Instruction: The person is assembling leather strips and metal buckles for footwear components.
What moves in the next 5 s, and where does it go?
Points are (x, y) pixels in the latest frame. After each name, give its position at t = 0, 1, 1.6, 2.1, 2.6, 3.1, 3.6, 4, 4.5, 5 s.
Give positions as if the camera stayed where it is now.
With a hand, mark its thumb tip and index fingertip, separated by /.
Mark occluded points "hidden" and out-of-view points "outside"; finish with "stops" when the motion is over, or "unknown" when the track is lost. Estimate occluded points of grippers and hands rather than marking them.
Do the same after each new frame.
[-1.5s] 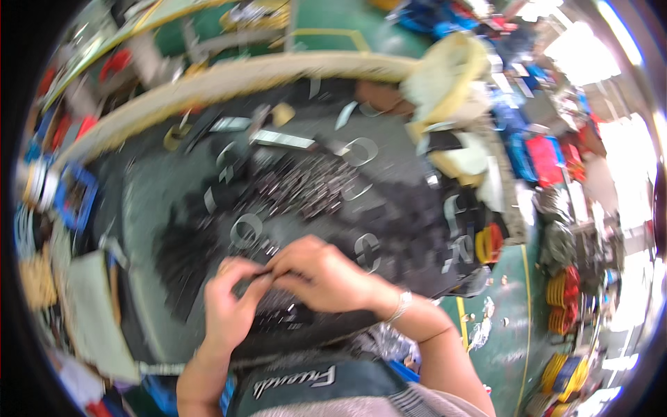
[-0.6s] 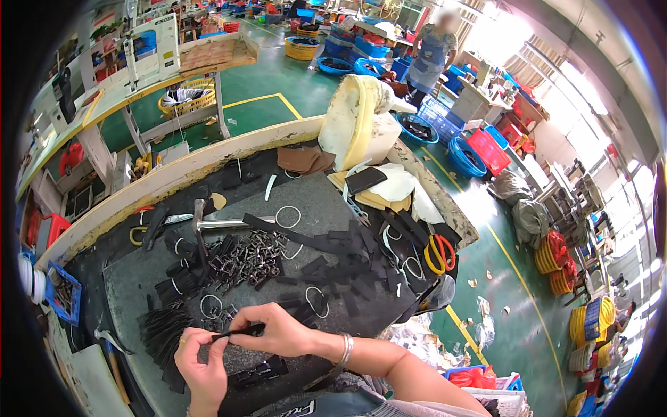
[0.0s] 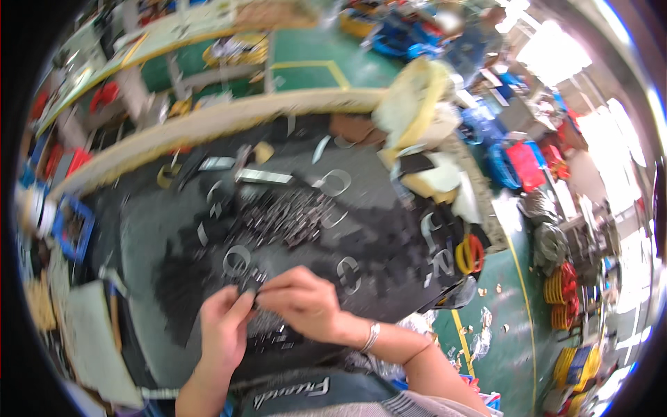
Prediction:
black leather strip with metal buckle: (255, 296) (265, 297) (273, 294) (271, 301) (280, 305) (276, 293) (277, 286) (274, 291) (259, 293) (274, 301)
left hand: (250, 294)/(248, 300) (269, 305)/(260, 296) (260, 305)/(259, 298) (262, 307)/(256, 303) (265, 306)/(266, 300) (260, 296)/(256, 297) (273, 299)/(258, 295) (281, 316)/(264, 315) (237, 289)/(245, 312) (246, 291)/(258, 299)
right hand: (270, 301)/(266, 296) (280, 298)/(275, 293) (277, 298)/(279, 290) (279, 309)/(276, 297) (283, 308)/(279, 298) (271, 306)/(281, 298) (288, 296)/(289, 293) (289, 309)/(293, 307) (267, 278)/(259, 276) (279, 295)/(275, 293)

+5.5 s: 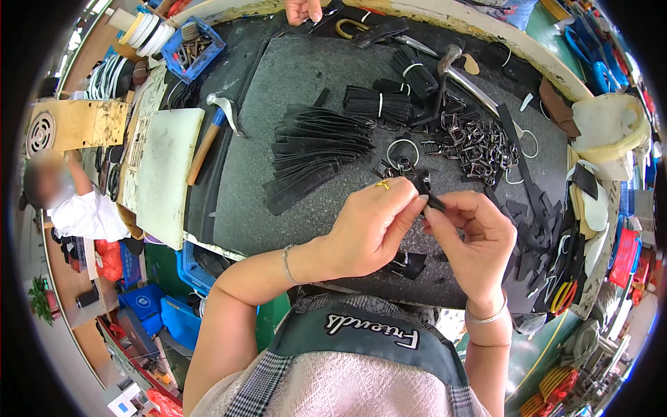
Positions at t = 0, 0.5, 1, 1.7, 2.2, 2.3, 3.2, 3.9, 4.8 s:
black leather strip with metal buckle: (429, 200) (435, 204) (431, 205) (437, 217) (431, 223) (430, 216) (420, 216) (423, 215) (409, 234)
left hand: (419, 204)/(402, 210) (408, 201)/(405, 217) (403, 198)/(413, 189) (409, 204)/(419, 191) (405, 212)/(415, 202) (401, 205)/(410, 197) (402, 217)/(411, 201) (388, 209)/(399, 199) (389, 231)/(394, 212)
right hand: (428, 214)/(438, 202) (429, 225)/(444, 179) (462, 200)/(448, 189) (476, 217)/(470, 208) (475, 210)/(460, 209) (472, 212)/(458, 208) (462, 207)/(445, 203) (470, 209)/(456, 210) (464, 223)/(456, 211)

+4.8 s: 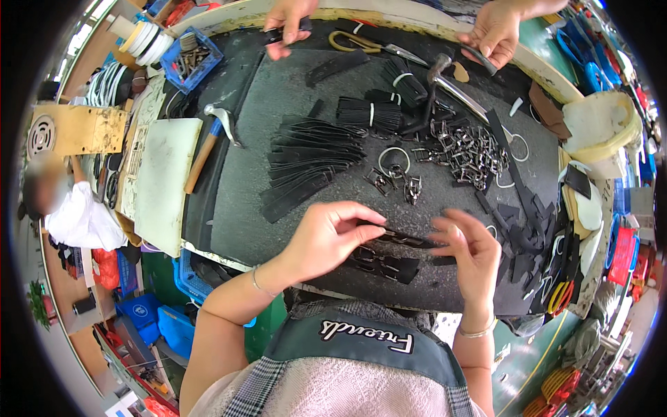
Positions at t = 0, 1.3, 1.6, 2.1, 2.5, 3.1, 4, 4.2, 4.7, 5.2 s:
black leather strip with metal buckle: (401, 239) (391, 226) stops
metal chain buckle: hidden hidden hidden hidden hidden (451, 191) (409, 218) (414, 214) (412, 209) (416, 216)
small black leather loop: hidden hidden (473, 223) (468, 225) (484, 229) (488, 220) (425, 228) (427, 226) (441, 218) (429, 217)
left hand: (381, 235)/(386, 216) (282, 166)/(307, 151) (366, 193)/(378, 189) (391, 235)/(400, 224) (446, 193)/(456, 181) (441, 190)/(451, 179) (399, 196)/(411, 192) (413, 221)/(422, 198) (410, 189)/(416, 191) (418, 218)/(422, 209)
right hand: (455, 225)/(448, 214) (473, 222)/(475, 207) (490, 234)/(494, 224) (470, 228)/(472, 220) (478, 224)/(480, 218) (494, 231)/(494, 228) (419, 233)/(425, 226) (423, 230)/(429, 224) (437, 226)/(443, 219) (439, 228)/(442, 226)

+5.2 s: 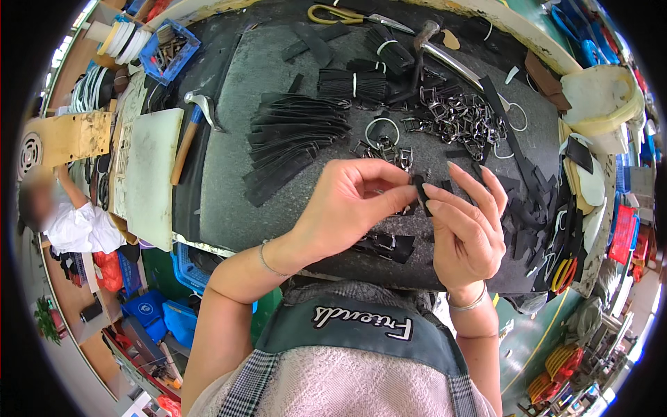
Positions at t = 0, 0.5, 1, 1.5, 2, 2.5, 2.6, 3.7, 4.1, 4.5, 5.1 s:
metal chain buckle: (409, 193) (408, 190) (407, 219) (397, 234) (389, 227) (392, 211) (392, 212) (371, 206) (383, 202) (374, 212) (393, 253)
small black leather loop: (422, 194) (433, 183) (415, 205) (403, 217) (390, 213) (399, 201) (399, 201) (379, 193) (389, 187) (382, 199) (397, 241)
long black leather strip: hidden hidden hidden hidden hidden (282, 174) (282, 174) (288, 169) (230, 197) (332, 185) (382, 242)
left hand: (411, 195)/(414, 185) (407, 200)/(424, 180) (406, 209)/(414, 199) (390, 211)/(388, 210) (375, 217)/(378, 210) (309, 170)/(305, 157) (309, 171)/(305, 158) (281, 184)/(283, 154) (246, 193)/(242, 186) (317, 179)/(315, 173) (374, 227)/(376, 231)
right hand: (434, 206)/(436, 203) (428, 193)/(426, 180) (411, 210)/(410, 205) (402, 223)/(399, 209) (386, 224)/(384, 214) (402, 206)/(399, 199) (402, 209)/(399, 199) (386, 200)/(379, 194) (392, 193)/(386, 190) (392, 216)/(395, 203) (399, 262)/(402, 254)

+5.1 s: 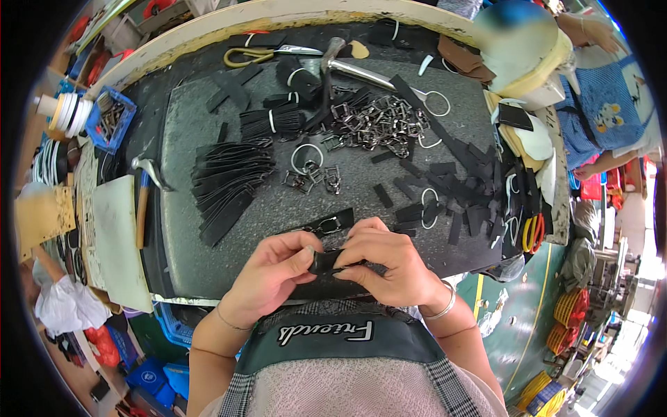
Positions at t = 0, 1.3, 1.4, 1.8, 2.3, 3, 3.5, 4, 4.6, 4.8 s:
metal chain buckle: (336, 269) (336, 216) hidden hidden hidden hidden hidden (340, 235) (317, 230) (318, 225)
small black leather loop: (336, 257) (333, 200) hidden hidden hidden hidden hidden (343, 224) (330, 217) (326, 215)
long black leather strip: (323, 262) (330, 203) (336, 195) (323, 198) (320, 223) (312, 211) (324, 222) (340, 226) (326, 220) (323, 218)
left hand: (312, 250)/(316, 253) (319, 200)/(326, 204) (323, 201)/(322, 202) (316, 206)/(312, 204) (308, 221)/(305, 217) (301, 207)/(298, 205) (313, 225)/(325, 219) (323, 241)/(324, 234) (308, 202)/(312, 204) (311, 205)/(312, 208)
right hand: (345, 275)/(343, 267) (353, 222)/(355, 214) (354, 222)/(355, 215) (338, 218)/(340, 212) (324, 237)/(336, 228) (315, 228)/(316, 212) (328, 225)/(339, 214) (341, 229)/(351, 219) (343, 220)/(341, 215) (340, 216)/(340, 187)

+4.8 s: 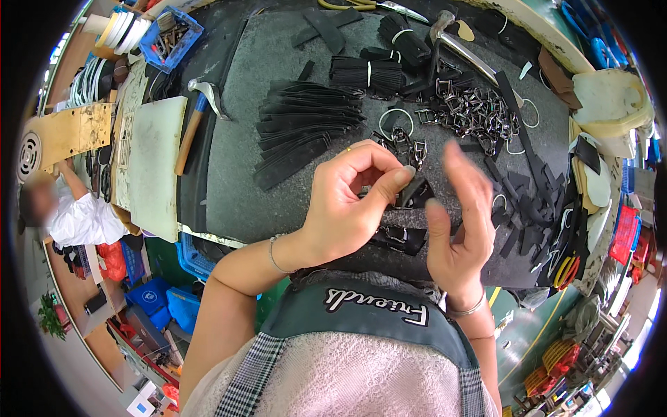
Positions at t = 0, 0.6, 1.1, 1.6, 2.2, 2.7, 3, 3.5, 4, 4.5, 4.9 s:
metal chain buckle: (406, 198) (410, 196) (412, 194) (411, 198) (399, 149) (406, 157) (401, 152) (419, 172) (421, 169) (420, 193) (430, 201)
long black leather strip: (414, 192) (424, 188) (411, 174) (423, 187) (372, 158) (384, 163) (380, 163) (395, 174) (397, 163) (402, 179) (410, 188)
small black leather loop: hidden hidden hidden hidden (475, 186) (473, 182) (474, 184) (430, 175) (437, 175) (430, 190) (443, 199)
left hand: (406, 175)/(404, 178) (418, 177)/(419, 179) (402, 157)/(407, 157) (408, 181)/(411, 168) (389, 169)/(402, 170) (402, 174)/(408, 165) (397, 171)/(399, 161) (420, 192)/(421, 179) (402, 161)/(407, 147) (387, 158)/(389, 165) (385, 163)/(395, 170)
right hand: (431, 195)/(445, 167) (429, 200)/(438, 175) (431, 192)/(436, 181) (436, 196)/(438, 176) (473, 187)/(480, 174) (478, 189)/(482, 176) (482, 190)/(485, 176) (443, 188)/(446, 179) (435, 186)/(438, 176) (428, 196)/(433, 186) (436, 202)/(441, 195)

